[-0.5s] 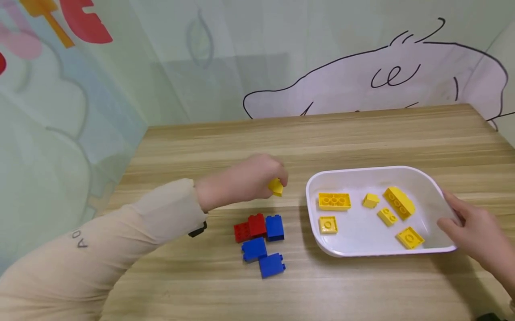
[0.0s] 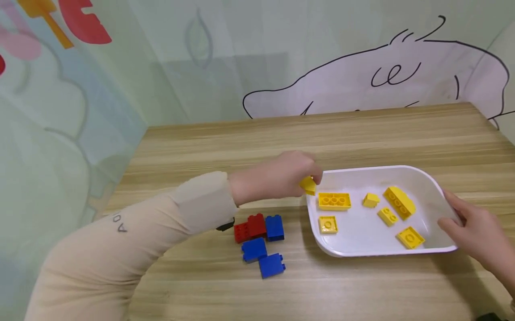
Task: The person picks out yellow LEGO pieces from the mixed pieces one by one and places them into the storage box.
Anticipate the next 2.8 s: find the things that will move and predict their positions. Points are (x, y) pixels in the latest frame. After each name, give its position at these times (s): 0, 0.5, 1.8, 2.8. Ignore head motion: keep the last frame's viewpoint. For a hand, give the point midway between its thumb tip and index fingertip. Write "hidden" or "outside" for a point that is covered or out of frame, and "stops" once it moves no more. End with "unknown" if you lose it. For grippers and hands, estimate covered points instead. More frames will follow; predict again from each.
small yellow curved LEGO brick: (308, 185) (368, 189) (368, 220) (361, 219)
left hand: (302, 189) (356, 192) (355, 219) (341, 212)

